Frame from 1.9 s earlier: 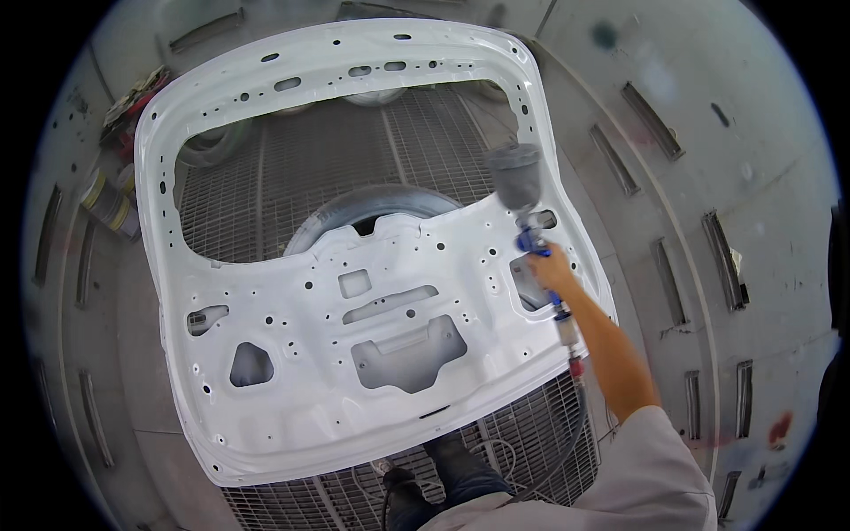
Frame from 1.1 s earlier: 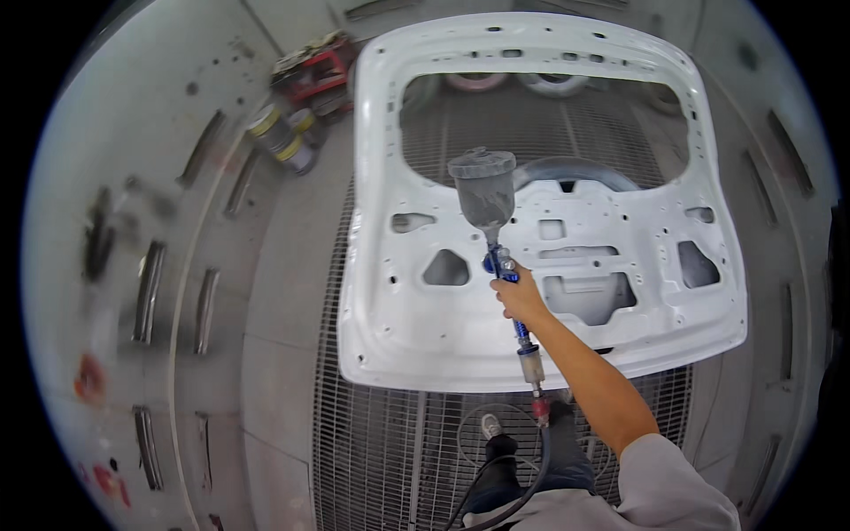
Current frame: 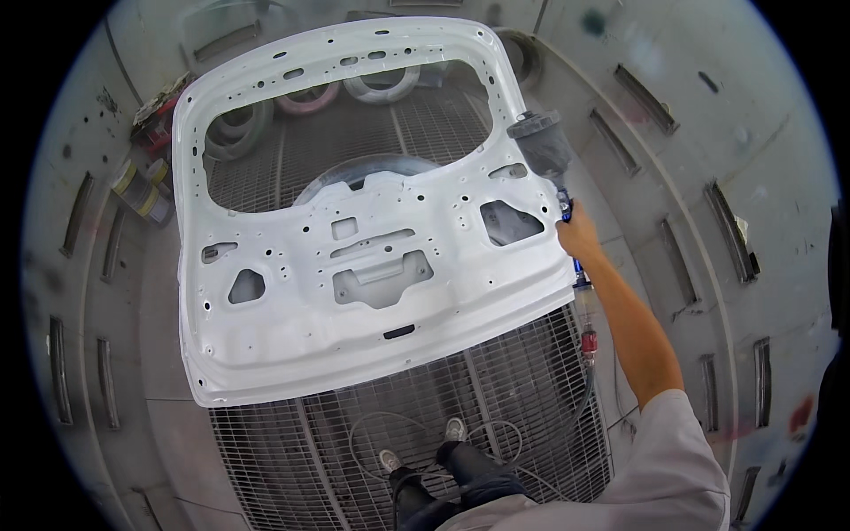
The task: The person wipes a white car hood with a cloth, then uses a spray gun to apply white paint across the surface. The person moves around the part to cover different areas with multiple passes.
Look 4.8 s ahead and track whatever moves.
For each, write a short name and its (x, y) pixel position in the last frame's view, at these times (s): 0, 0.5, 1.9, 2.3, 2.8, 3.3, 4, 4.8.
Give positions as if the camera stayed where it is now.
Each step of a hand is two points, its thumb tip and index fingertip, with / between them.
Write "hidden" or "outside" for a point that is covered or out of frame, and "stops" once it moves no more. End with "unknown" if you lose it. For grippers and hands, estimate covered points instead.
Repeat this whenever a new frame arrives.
blue spray gun with grey cup: (564, 202) (310, 300) (638, 254) (591, 311) (315, 406) (236, 442) (545, 364) (608, 383)
grey air hose: (580, 422) outside (548, 451) (581, 460) outside outside (492, 526) (545, 511)
right hand: (557, 222)/(564, 203) (313, 326)/(320, 318) (627, 271)/(637, 256) (583, 327)/(590, 307) (315, 430)/(323, 399) (243, 458)/(240, 436) (537, 381)/(538, 375) (604, 396)/(599, 385)

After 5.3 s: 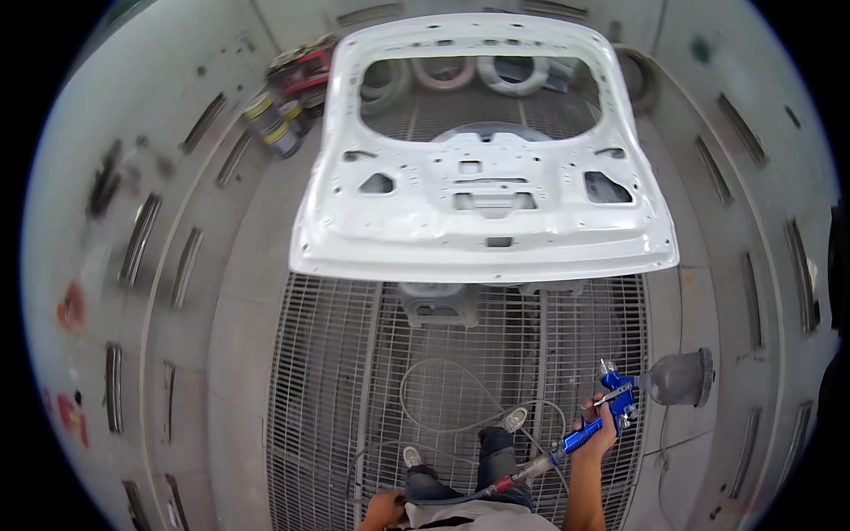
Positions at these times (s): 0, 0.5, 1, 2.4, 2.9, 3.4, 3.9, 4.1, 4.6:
blue spray gun with grey cup: (619, 388) (474, 458) (444, 437) (307, 361) (328, 373) (331, 384) (423, 432) (435, 435) (463, 435)
grey air hose: (438, 502) (345, 522) (345, 503) (253, 392) outside (430, 517) (454, 513) (470, 503) (309, 446)
left hand: (405, 505)/(403, 501) (343, 514)/(345, 509) (365, 506)/(364, 499) (258, 379)/(264, 374) (280, 400)/(293, 414) (296, 414)/(310, 419) (319, 431)/(331, 407) (322, 441)/(334, 425) (309, 432)/(312, 426)
right hand: (605, 404)/(602, 396) (453, 467)/(459, 460) (424, 443)/(431, 436) (298, 367)/(315, 353) (327, 392)/(341, 390) (319, 392)/(327, 389) (397, 428)/(410, 423) (409, 430)/(419, 426) (435, 435)/(439, 426)

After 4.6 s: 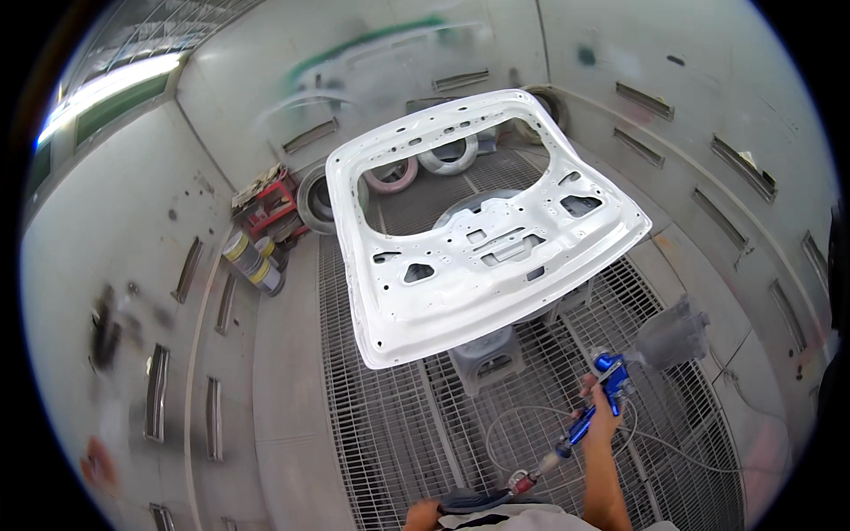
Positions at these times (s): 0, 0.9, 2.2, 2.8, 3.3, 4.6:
blue spray gun with grey cup: (614, 370) (551, 395) (556, 398) (543, 376) (518, 396) (565, 411)
grey air hose: (471, 504) (412, 503) (408, 489) (430, 496) (421, 499) (430, 500)
left hand: (442, 511)/(441, 506) (407, 490)/(400, 494) (388, 476)/(390, 473) (414, 486)/(416, 481) stops
right hand: (597, 385)/(594, 380) (537, 411)/(538, 406) (534, 416)/(541, 407) (520, 404)/(529, 388) (500, 416)/(503, 409) (547, 421)/(548, 417)

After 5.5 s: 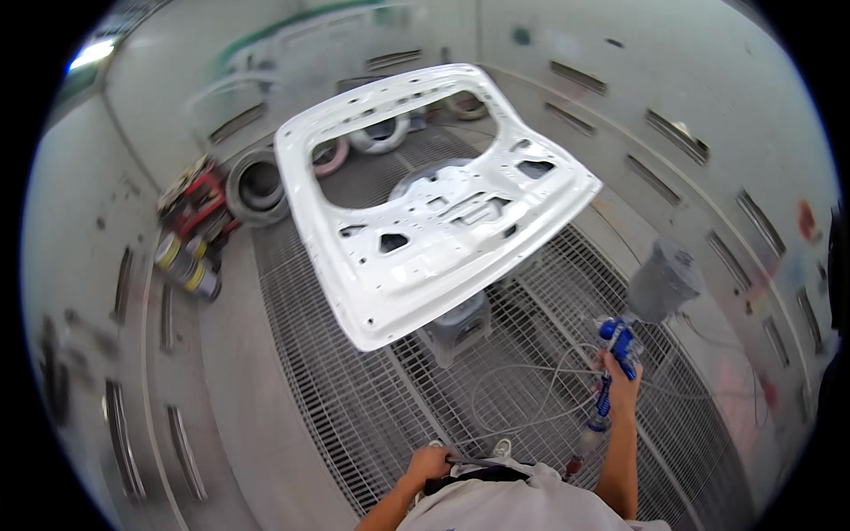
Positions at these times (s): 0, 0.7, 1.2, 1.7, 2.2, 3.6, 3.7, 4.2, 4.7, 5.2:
blue spray gun with grey cup: (619, 337) (516, 347) (490, 357) (507, 351) (542, 342) (572, 344) (568, 343) (564, 342) (556, 339) (535, 342)
grey air hose: (481, 462) (466, 471) (463, 470) (469, 469) (472, 470) (481, 472) (482, 472) (482, 468) stops
right hand: (608, 352)/(605, 349) (512, 368)/(510, 364) (488, 381)/(487, 375) (504, 375)/(502, 369) (535, 364)/(532, 359) (563, 364)/(560, 361) (561, 365)/(558, 361) (556, 361)/(552, 360) (548, 360)/(545, 359) (531, 365)/(527, 359)

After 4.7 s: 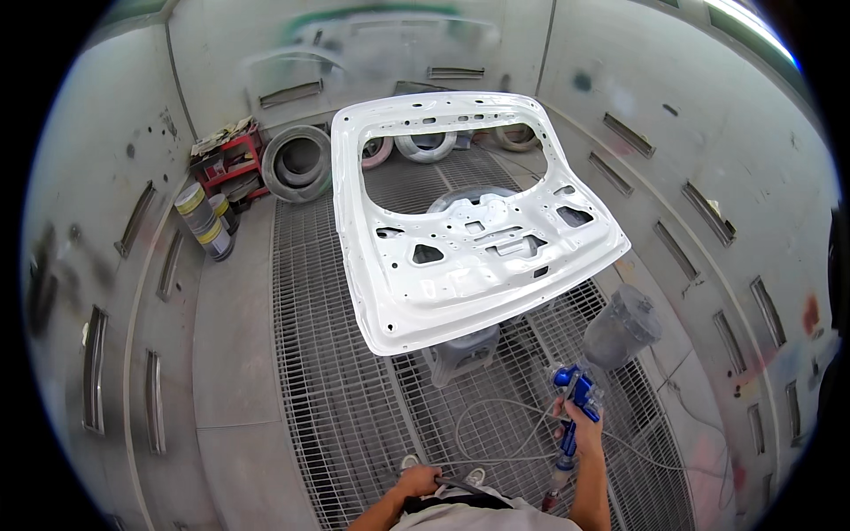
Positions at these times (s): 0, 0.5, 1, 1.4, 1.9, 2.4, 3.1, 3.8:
blue spray gun with grey cup: (578, 384) (558, 383) (529, 385) (511, 390) (520, 392) (595, 392) (691, 356) (641, 328)
grey air hose: (471, 490) (467, 487) (455, 486) (441, 483) (439, 483) (478, 480) (594, 431) (578, 380)
left hand: (443, 483)/(438, 479) (435, 486)/(431, 480) (426, 488)/(419, 484) (411, 489)/(404, 483) (411, 485)/(404, 485) (419, 470)/(414, 471) (511, 421)/(498, 428) (494, 414)/(491, 418)
right hand: (567, 401)/(563, 400) (549, 403)/(547, 397) (522, 407)/(520, 403) (503, 410)/(501, 408) (513, 414)/(512, 409) (594, 406)/(584, 401) (686, 364)/(680, 364) (643, 324)/(629, 331)

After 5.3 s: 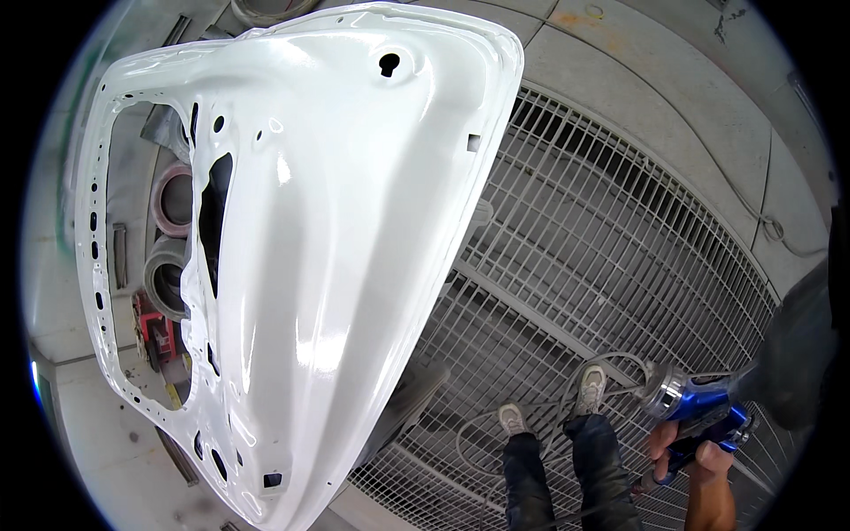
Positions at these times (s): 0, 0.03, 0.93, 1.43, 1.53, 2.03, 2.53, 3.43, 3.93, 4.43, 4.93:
blue spray gun with grey cup: (717, 401) (718, 399) (728, 393) (727, 454) (725, 479) hidden hidden outside hidden hidden hidden
grey air hose: (578, 514) (578, 513) (602, 512) (579, 399) (582, 417) outside outside outside outside outside outside
right hand: (709, 446)/(667, 427) (711, 444)/(669, 425) (718, 438)/(685, 414) (709, 505)/(704, 460) (701, 526)/(704, 479) unknown

